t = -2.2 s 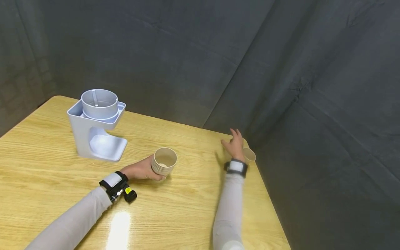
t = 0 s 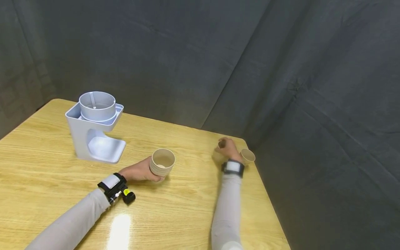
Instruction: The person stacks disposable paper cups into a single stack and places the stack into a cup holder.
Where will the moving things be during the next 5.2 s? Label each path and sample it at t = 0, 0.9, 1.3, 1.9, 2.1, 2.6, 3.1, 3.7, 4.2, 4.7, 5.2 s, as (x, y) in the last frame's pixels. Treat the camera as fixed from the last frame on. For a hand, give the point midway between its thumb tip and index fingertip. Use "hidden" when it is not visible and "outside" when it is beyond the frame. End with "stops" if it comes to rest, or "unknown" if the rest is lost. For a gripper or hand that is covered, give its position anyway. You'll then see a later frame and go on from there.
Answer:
brown paper cup: (219, 150) (209, 143) (202, 141) (192, 142) (189, 142) (179, 144) (172, 147) (164, 153) (163, 154) (163, 155) (157, 159)
right hand: (220, 145) (209, 135) (202, 132) (192, 131) (190, 130) (183, 130) (174, 134) (161, 144) (158, 144) (156, 146) (149, 158)

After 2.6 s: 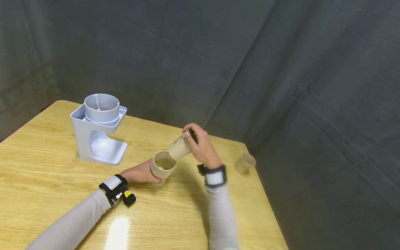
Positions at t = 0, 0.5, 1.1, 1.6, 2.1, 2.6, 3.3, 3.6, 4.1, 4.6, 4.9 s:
brown paper cup: (181, 147) (173, 150) (166, 156) (165, 156) (164, 157) (158, 161) (158, 164) (158, 164) hidden hidden hidden
right hand: (185, 133) (176, 137) (163, 146) (160, 147) (157, 149) (151, 160) (153, 167) (151, 166) (175, 141) (201, 136) (211, 138)

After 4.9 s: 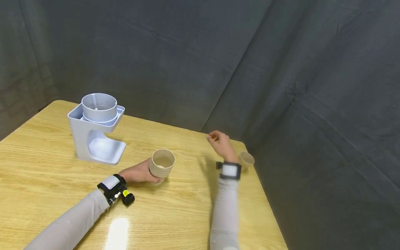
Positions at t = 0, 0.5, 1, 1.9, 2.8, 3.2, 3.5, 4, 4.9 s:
brown paper cup: (246, 161) (246, 161) hidden hidden (240, 159) (232, 159) (224, 158) (214, 150) (192, 144)
right hand: (210, 137) (223, 141) (232, 145) (239, 153) (238, 156) (231, 155) (226, 148) (215, 141) (194, 133)

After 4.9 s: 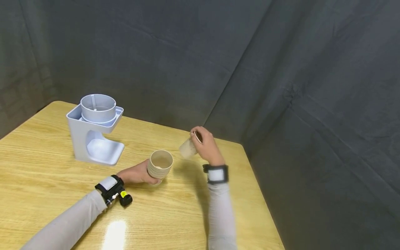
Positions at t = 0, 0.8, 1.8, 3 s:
brown paper cup: (190, 146) (176, 147) (161, 156) (154, 165)
right hand: (193, 135) (180, 136) (158, 146) (144, 162)

